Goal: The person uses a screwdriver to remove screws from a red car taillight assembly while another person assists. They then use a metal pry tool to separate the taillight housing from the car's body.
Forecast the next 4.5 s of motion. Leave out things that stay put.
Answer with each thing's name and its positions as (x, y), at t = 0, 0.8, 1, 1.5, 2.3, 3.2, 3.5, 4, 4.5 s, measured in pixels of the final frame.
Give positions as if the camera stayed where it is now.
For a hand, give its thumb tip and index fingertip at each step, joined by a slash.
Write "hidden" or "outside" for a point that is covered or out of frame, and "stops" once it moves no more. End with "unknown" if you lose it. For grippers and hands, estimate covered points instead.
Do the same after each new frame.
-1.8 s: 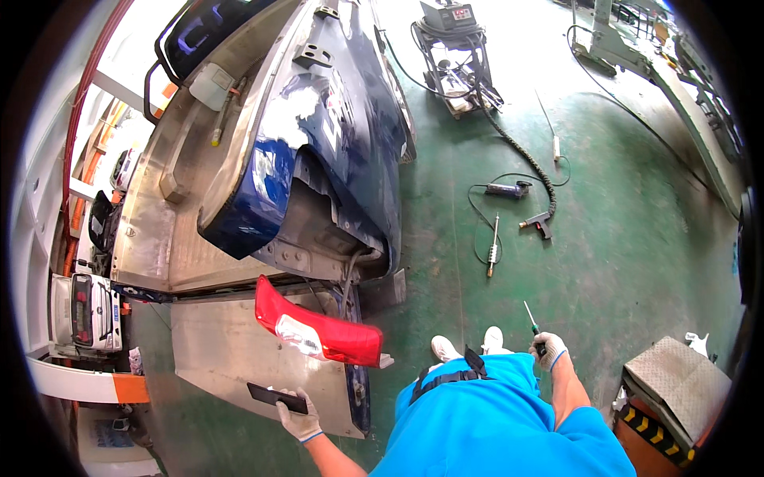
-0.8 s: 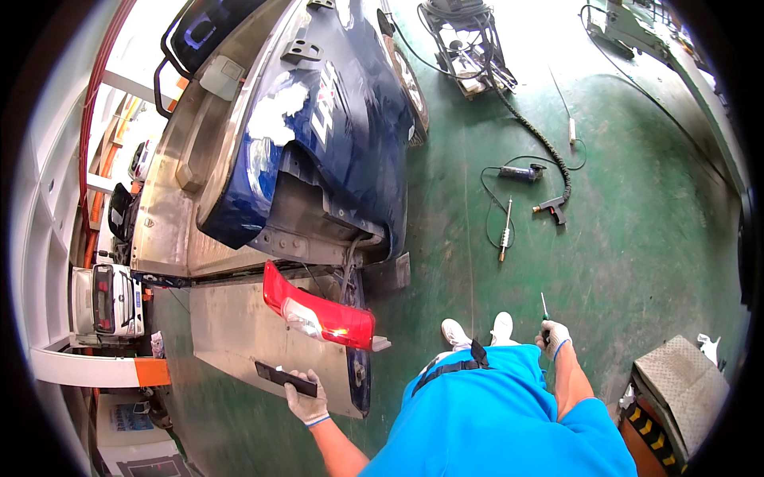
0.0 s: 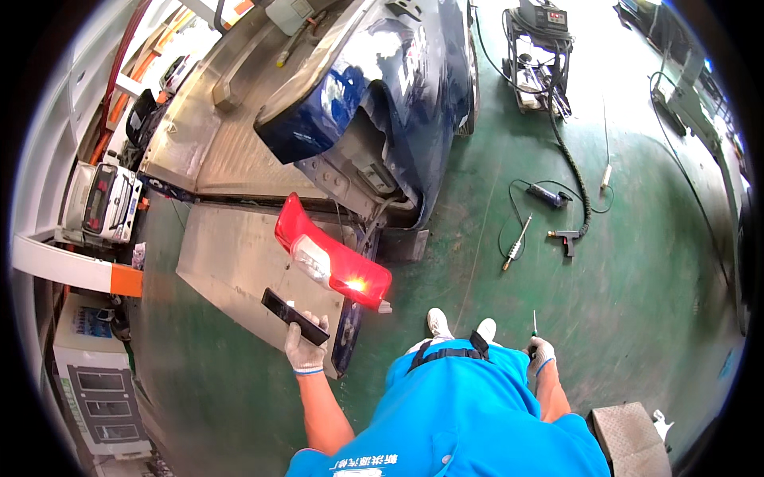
black smartphone: (295, 317) (305, 320) (304, 322) (309, 324) (345, 330) (356, 328) (366, 329) (367, 316) (374, 307)
left hand: (292, 324)/(294, 310) (303, 329)/(303, 310) (303, 331)/(302, 311) (308, 335)/(306, 312) (344, 341)/(350, 320) (350, 340)/(366, 327) (361, 341)/(377, 317) (367, 326)/(382, 303) (373, 314)/(382, 295)

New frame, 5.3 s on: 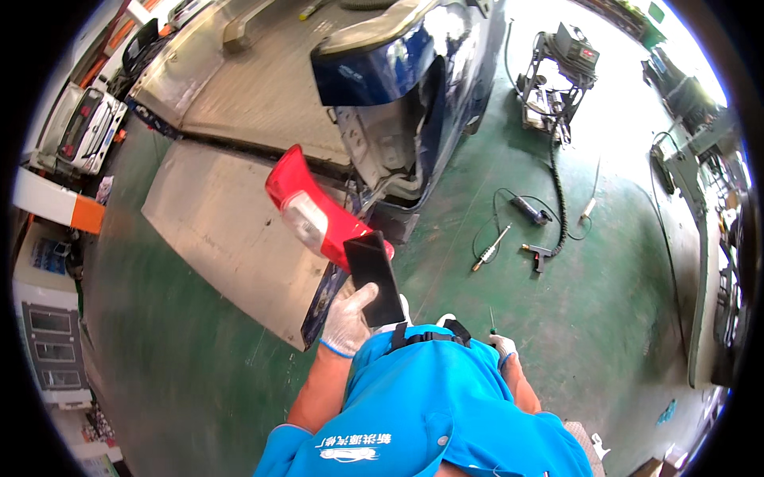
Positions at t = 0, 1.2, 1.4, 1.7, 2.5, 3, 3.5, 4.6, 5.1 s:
black smartphone: (375, 279) (378, 284) (377, 286) (380, 287) (383, 296) (383, 298) (382, 297) (380, 282) (374, 228)
left hand: (375, 287)/(381, 268) (375, 292)/(384, 273) (376, 292)/(382, 272) (379, 295)/(385, 274) (379, 304)/(387, 287) (379, 304)/(386, 286) (378, 304)/(386, 287) (379, 289)/(386, 270) (375, 243)/(380, 224)
right hand: (490, 335)/(489, 340) (490, 333)/(488, 336) (488, 334)/(486, 339) (488, 335)/(486, 340) (484, 343)/(482, 348) (480, 347)/(481, 350) (484, 340)/(484, 344) (489, 359)/(491, 360) (495, 358)/(492, 352)

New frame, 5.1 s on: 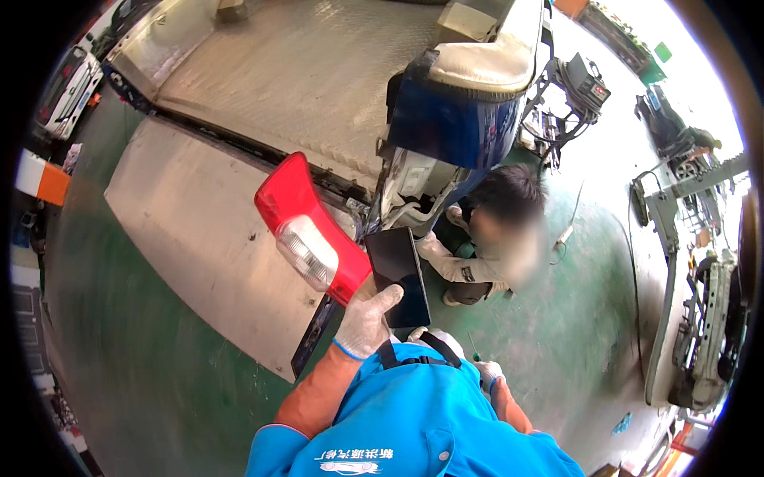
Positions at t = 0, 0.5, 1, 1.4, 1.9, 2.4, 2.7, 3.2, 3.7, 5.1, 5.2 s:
black smartphone: (398, 278) (422, 260) (421, 255) (425, 259) (430, 258) (438, 263) (440, 260) (438, 260) (434, 256) (429, 254) (423, 253)
green-handled screwdriver: (476, 355) (471, 353) (477, 345) (478, 341) (476, 344) (477, 338) (476, 337) (475, 332) stops
left hand: (398, 295)/(404, 274) (423, 271)/(432, 256) (422, 268)/(423, 262) (428, 270)/(424, 273) (431, 268)/(431, 266) (439, 269)/(437, 262) (440, 261)/(438, 252) (440, 263)/(437, 257) (438, 263)/(443, 256) (432, 262)/(433, 257) (429, 264)/(428, 261)
right hand: (473, 379)/(471, 373) (467, 364)/(465, 366) (474, 357)/(473, 360) (475, 359)/(471, 357) (474, 360)/(472, 360) (474, 356)/(474, 356) (474, 356)/(474, 355) (472, 352)/(473, 350) stops

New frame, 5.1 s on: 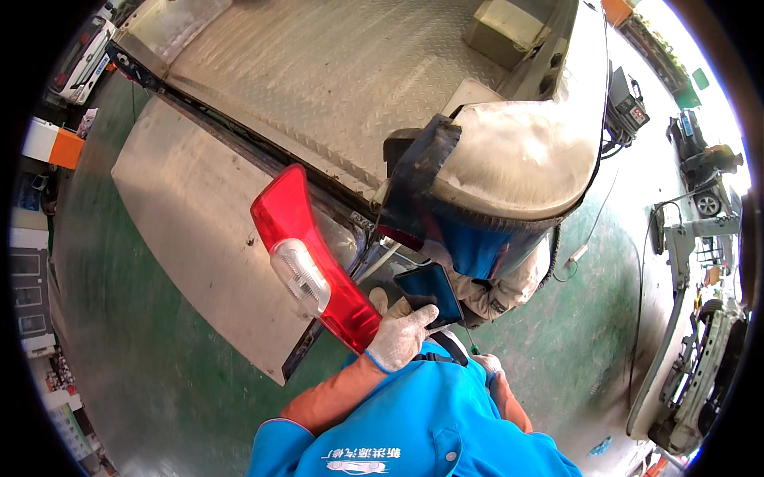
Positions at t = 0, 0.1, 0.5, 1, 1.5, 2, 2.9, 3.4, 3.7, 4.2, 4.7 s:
black smartphone: (430, 295) (424, 292) (417, 287) (416, 288) (415, 290) (431, 298) (424, 292) (414, 286) (414, 289) (428, 299) (418, 295)
left hand: (431, 304)/(433, 299) (427, 305)/(427, 301) (421, 297)/(406, 304) (418, 299)/(414, 300) (417, 300)/(412, 302) (433, 310)/(435, 301) (425, 298)/(425, 296) (418, 295)/(406, 302) (419, 298)/(407, 302) (428, 306)/(428, 301) (419, 306)/(423, 293)

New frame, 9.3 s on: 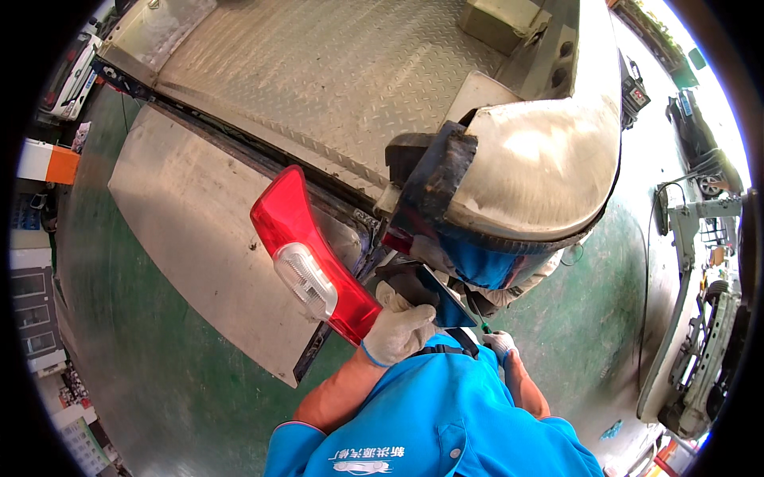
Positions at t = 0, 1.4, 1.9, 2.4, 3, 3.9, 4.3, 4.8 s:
black smartphone: (426, 296) (426, 295) (427, 297) (426, 307) (441, 305) (449, 303) (444, 302) (440, 300)
left hand: (432, 307)/(425, 299) (426, 306)/(422, 294) (423, 312)/(428, 283) (421, 320)/(430, 290) (435, 320)/(448, 305) (445, 313)/(451, 306) (443, 309)/(450, 302) (438, 311)/(446, 302)
right hand: (483, 338)/(485, 339) (480, 343)/(483, 341) (481, 340)/(484, 341) (494, 344)/(495, 338) (503, 350)/(503, 339) (493, 354)/(494, 344) stops

